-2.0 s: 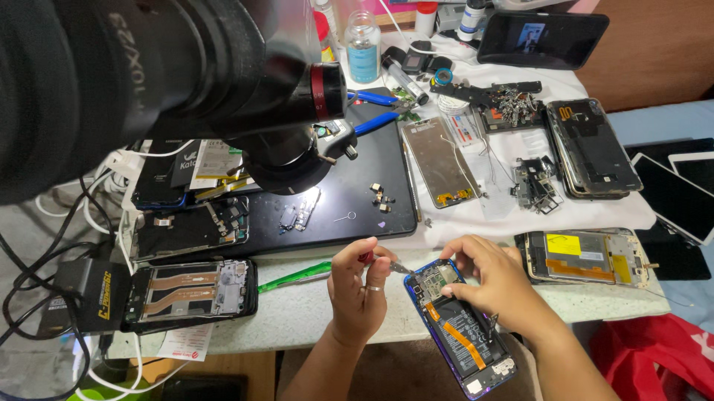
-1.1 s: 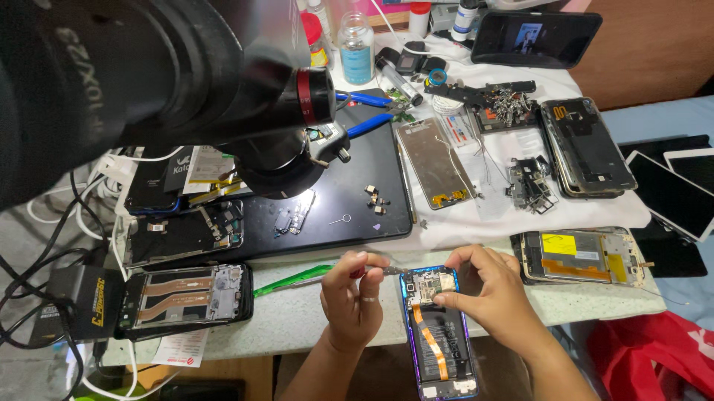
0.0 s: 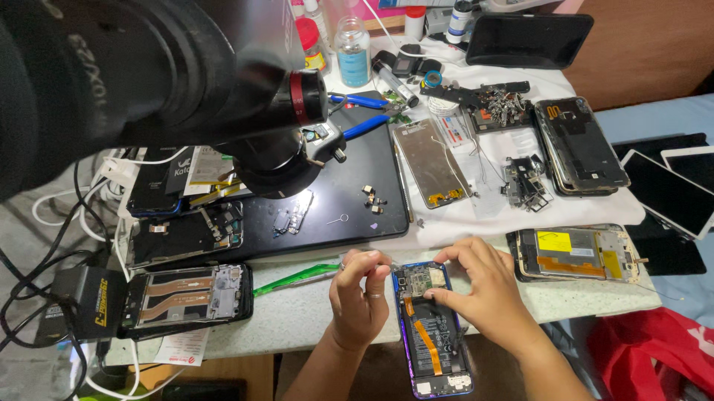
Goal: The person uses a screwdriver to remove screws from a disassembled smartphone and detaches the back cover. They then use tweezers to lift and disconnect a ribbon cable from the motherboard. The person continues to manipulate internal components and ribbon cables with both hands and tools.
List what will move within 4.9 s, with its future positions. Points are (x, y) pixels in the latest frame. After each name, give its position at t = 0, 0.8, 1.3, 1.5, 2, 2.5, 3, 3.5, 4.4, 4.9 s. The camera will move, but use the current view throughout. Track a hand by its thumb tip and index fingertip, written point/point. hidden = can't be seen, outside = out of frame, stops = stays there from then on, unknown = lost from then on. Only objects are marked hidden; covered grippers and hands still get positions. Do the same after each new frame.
small silver screwdriver with red cap: (377, 268) (394, 262) hidden hidden hidden (417, 249) (399, 260) (400, 261) (398, 259) (374, 251)
left hand: (385, 266)/(373, 258) (401, 256)/(398, 238) (411, 261)/(427, 232) (418, 255)/(432, 228) (414, 257)/(425, 230) (416, 250)/(419, 221) (411, 257)/(411, 229) (410, 260)/(403, 229) (410, 262)/(401, 229) (393, 250)/(360, 224)

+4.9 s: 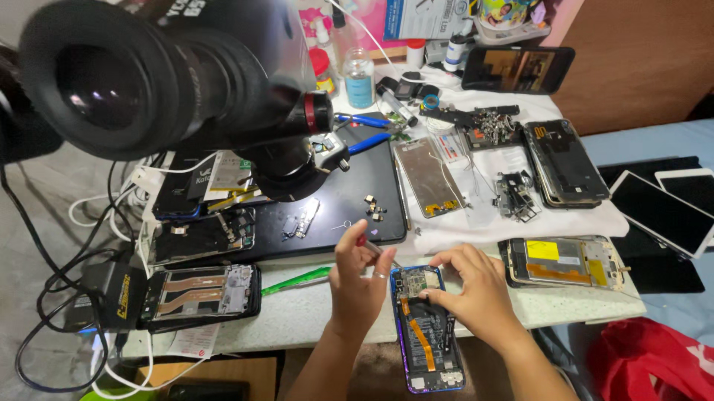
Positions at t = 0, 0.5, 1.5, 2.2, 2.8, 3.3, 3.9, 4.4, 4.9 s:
small silver screwdriver with red cap: (375, 251) (373, 249) (401, 248) (416, 242) (451, 160) (485, 94) (385, 269) stops
left hand: (393, 251)/(362, 224) (389, 252)/(360, 226) (404, 275)/(396, 270) (402, 268)/(399, 262) (434, 189)/(428, 185) (481, 123)/(482, 118) (410, 300)/(396, 267) stops
right hand: (425, 297)/(436, 266) (424, 295)/(436, 265) (426, 297)/(437, 266) (428, 295)/(436, 265) (424, 295)/(436, 266) (428, 293)/(437, 265) (438, 275)/(441, 268) stops

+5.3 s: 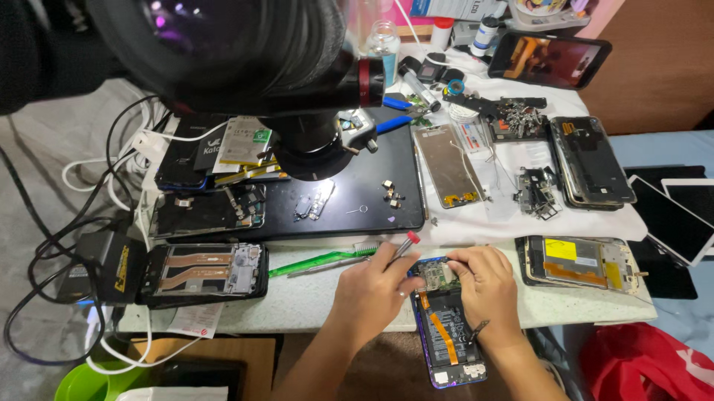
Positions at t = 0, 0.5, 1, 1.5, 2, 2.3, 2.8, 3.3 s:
small silver screwdriver with red cap: (402, 250) (403, 231) (427, 248) (432, 252) (434, 252) (442, 249) (447, 256) (437, 246)
left hand: (419, 283)/(414, 253) (412, 235)/(410, 220) (434, 249)/(427, 230) (435, 250)/(432, 235) (439, 250)/(436, 234) (445, 252)/(444, 231) (441, 256)/(459, 229) (448, 252)/(441, 226)

